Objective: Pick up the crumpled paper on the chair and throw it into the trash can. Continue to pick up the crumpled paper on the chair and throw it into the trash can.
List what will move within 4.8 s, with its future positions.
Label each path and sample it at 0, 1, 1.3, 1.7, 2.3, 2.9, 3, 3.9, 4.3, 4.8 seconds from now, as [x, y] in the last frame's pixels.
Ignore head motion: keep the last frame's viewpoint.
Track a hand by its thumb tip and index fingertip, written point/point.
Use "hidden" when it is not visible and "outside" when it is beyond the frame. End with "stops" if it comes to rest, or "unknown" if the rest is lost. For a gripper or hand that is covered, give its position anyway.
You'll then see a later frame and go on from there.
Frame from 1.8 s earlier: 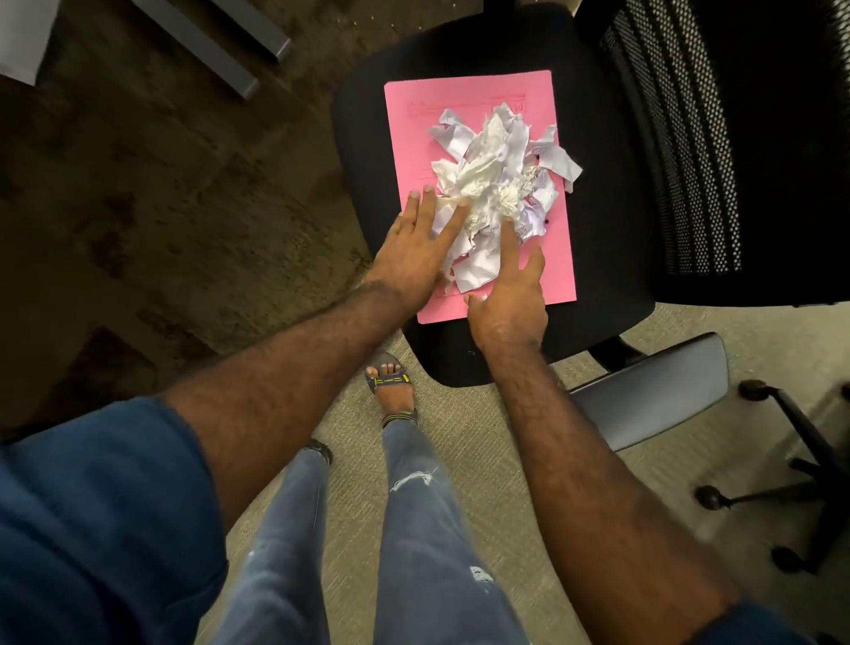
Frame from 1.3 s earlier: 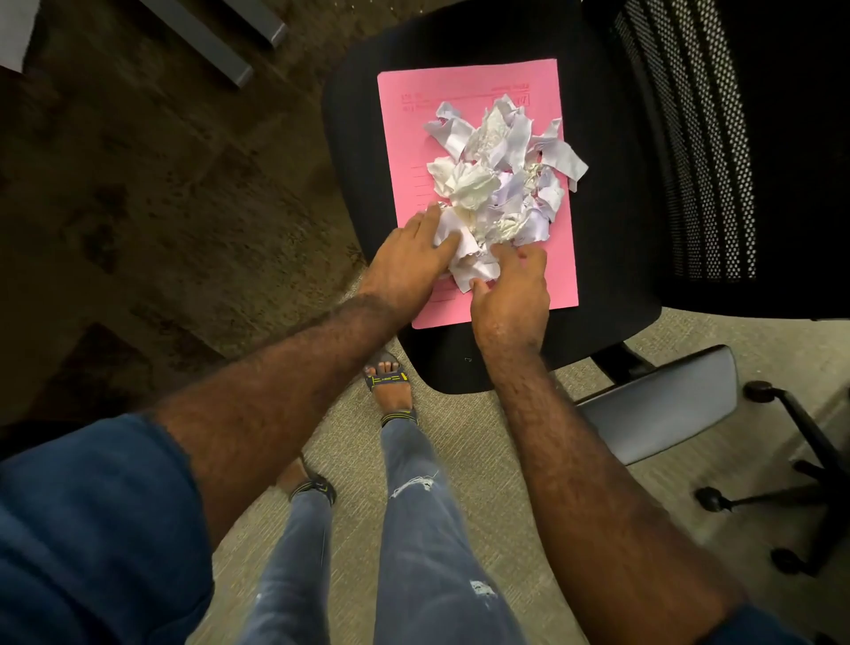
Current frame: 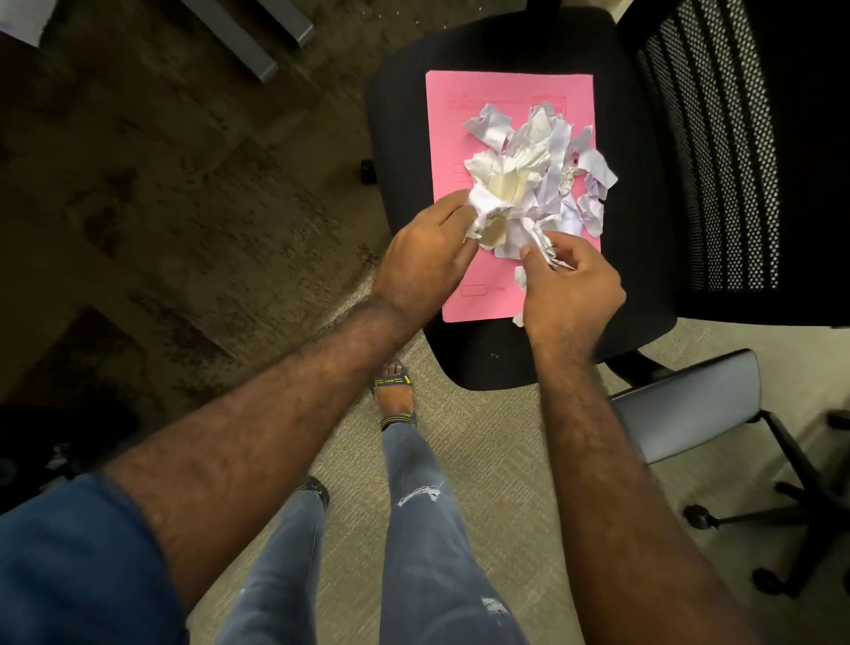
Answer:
small bunch of crumpled white and beige paper: [511, 237] [133, 348] [8, 438] outside outside outside hidden hidden hidden hidden
left hand: [465, 233]/[469, 214] [97, 395]/[94, 372] outside outside outside outside outside [177, 325]/[141, 307] [339, 275]/[305, 237] [472, 263]/[446, 212]
right hand: [531, 243]/[546, 231] [151, 357]/[166, 339] [25, 442]/[41, 418] outside outside outside outside [167, 271]/[173, 268] [332, 201]/[336, 189] [477, 188]/[505, 157]

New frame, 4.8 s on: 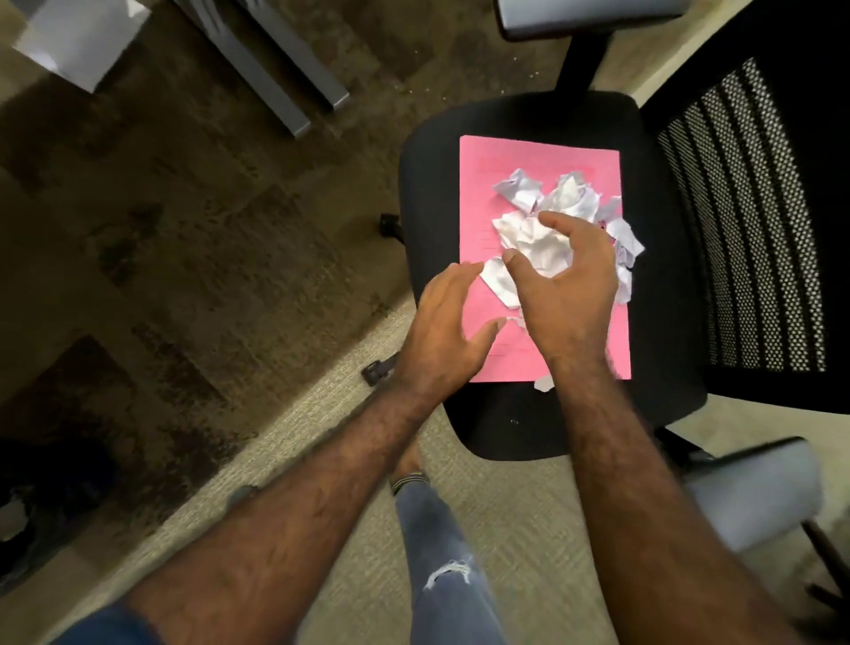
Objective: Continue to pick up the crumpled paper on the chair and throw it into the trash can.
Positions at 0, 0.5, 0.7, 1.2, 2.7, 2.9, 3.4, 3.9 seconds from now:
large bunch of crumpled white paper: [531, 253] [559, 264] [556, 269] [545, 279] [463, 235] [402, 242] [222, 296] [76, 383]
left hand: [499, 321]/[475, 267] [552, 321]/[558, 208] [555, 307]/[563, 221] [534, 282]/[549, 256] [418, 250]/[423, 227] [332, 270]/[342, 243] [100, 368]/[95, 339] outside
right hand: [512, 245]/[542, 217] [552, 286]/[611, 223] [535, 312]/[589, 224] [556, 300]/[567, 257] [471, 259]/[464, 225] [394, 272]/[382, 236] [160, 341]/[132, 310] outside

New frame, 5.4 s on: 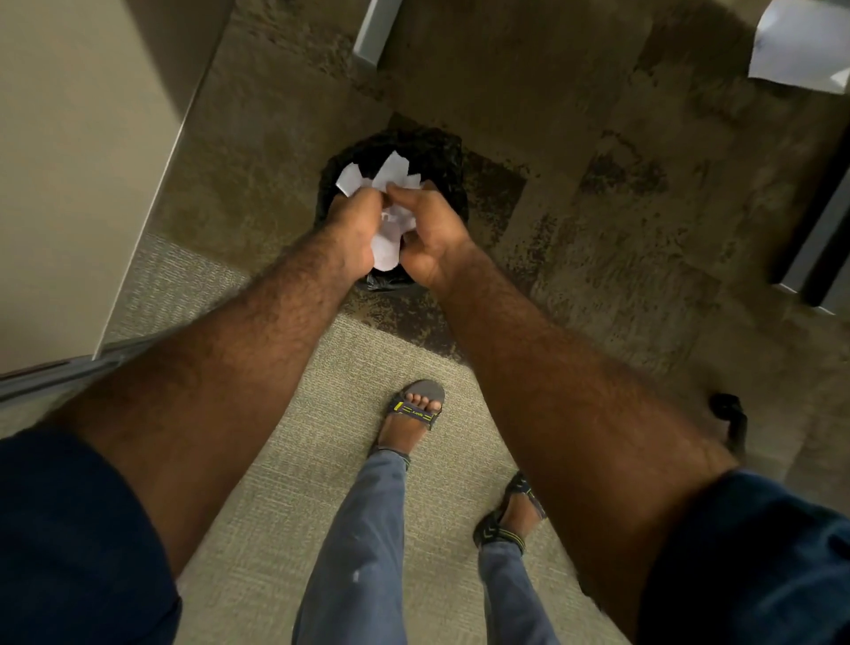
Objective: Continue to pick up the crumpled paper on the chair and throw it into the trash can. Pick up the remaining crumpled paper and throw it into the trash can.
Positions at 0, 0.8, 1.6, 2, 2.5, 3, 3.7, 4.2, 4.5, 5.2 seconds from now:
left hand: [387, 199]/[394, 202] [498, 226]/[478, 228] outside/[829, 390] outside outside outside outside outside outside outside
right hand: [388, 197]/[390, 194] [552, 230]/[531, 226] outside outside outside outside outside outside outside outside

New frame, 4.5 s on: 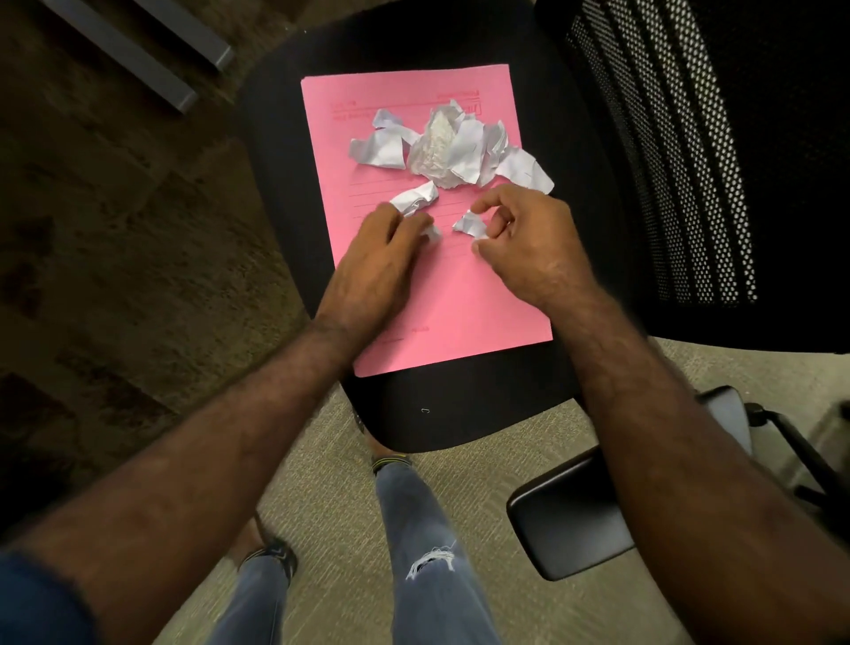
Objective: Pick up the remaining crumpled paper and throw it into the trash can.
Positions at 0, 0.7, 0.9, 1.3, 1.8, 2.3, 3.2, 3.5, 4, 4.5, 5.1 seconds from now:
small crumpled white paper wad: [414, 199] [426, 211] [420, 206] [383, 217] [264, 252] [41, 383] outside outside outside hidden hidden
small white paper scrap: [470, 226] [464, 228] [466, 230] [456, 233] [364, 273] [130, 366] outside outside outside hidden hidden
left hand: [421, 243]/[421, 218] [418, 217]/[408, 203] [402, 213]/[400, 204] [373, 219]/[366, 213] [245, 266]/[240, 254] [8, 427]/[4, 407] outside outside outside outside outside
right hand: [479, 246]/[475, 213] [455, 230]/[458, 210] [456, 230]/[460, 217] [443, 233]/[450, 222] [352, 272]/[356, 274] [113, 373]/[114, 381] outside outside outside outside outside

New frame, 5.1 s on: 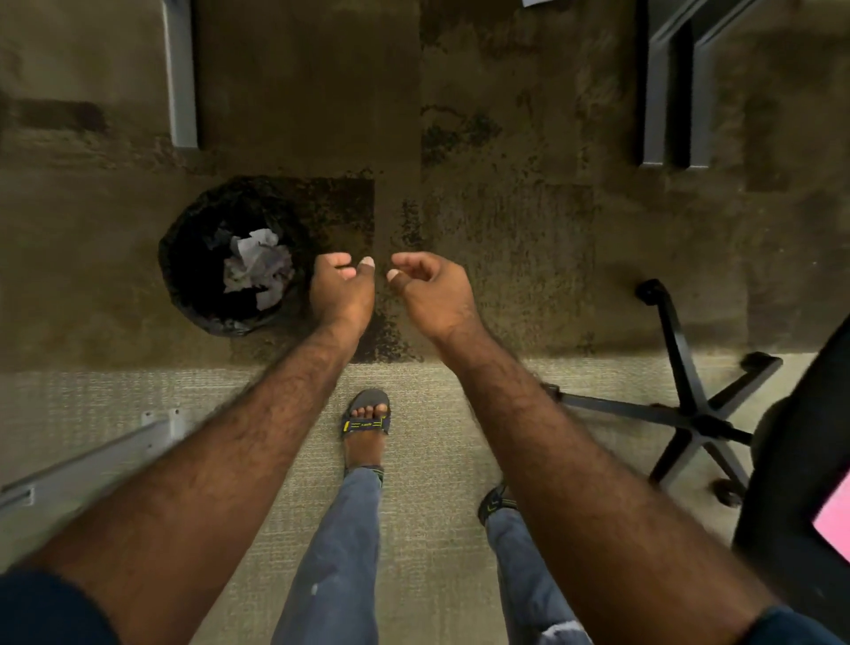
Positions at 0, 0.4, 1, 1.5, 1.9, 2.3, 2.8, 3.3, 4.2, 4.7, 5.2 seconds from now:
crumpled white paper pieces: outside outside outside outside outside outside outside outside outside [837, 407] [765, 364]
crumpled white paper strip: outside outside outside outside outside outside outside outside outside outside [847, 386]
left hand: [364, 256]/[346, 257] [516, 292]/[494, 283] [730, 356]/[709, 337] outside outside outside outside outside outside outside [815, 379]/[833, 374]
right hand: [392, 275]/[394, 262] [552, 295]/[552, 278] [781, 368]/[784, 340] outside outside outside outside outside outside outside outside

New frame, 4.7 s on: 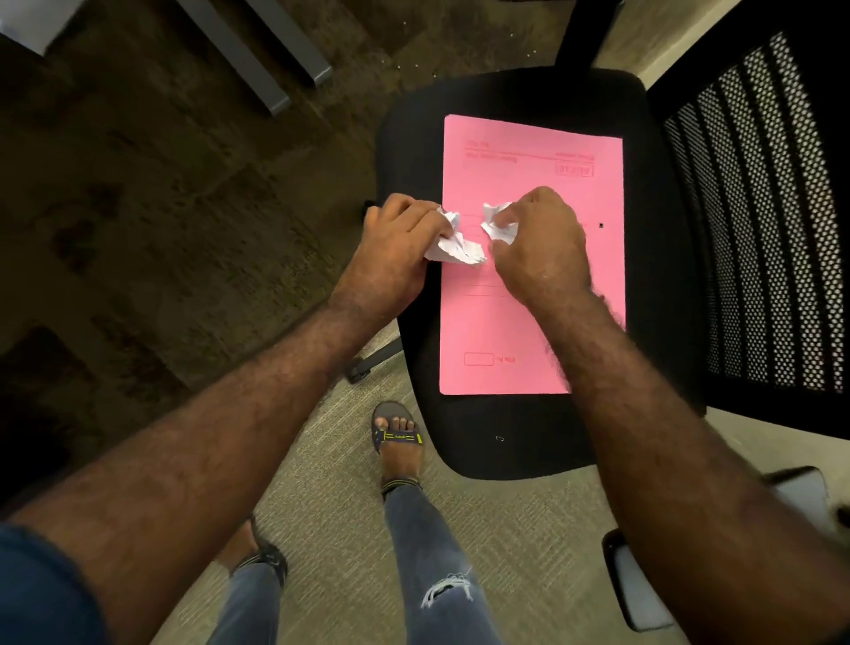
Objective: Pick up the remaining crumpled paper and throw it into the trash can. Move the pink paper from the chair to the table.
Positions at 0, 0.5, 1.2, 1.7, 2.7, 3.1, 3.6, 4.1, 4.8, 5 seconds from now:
crumpled white paper pieces: [456, 242] [360, 261] [82, 359] outside outside outside outside stops
crumpled white paper strip: [499, 223] [427, 227] [114, 321] outside outside outside outside outside hidden hidden
left hand: [434, 254]/[443, 232] [304, 285]/[318, 266] outside outside outside outside outside outside [233, 380]/[222, 372] [283, 364]/[273, 357]
right hand: [497, 235]/[504, 214] [414, 246]/[411, 250] [8, 377]/[16, 379] outside outside outside outside outside [207, 417]/[218, 392] [291, 404]/[299, 379]

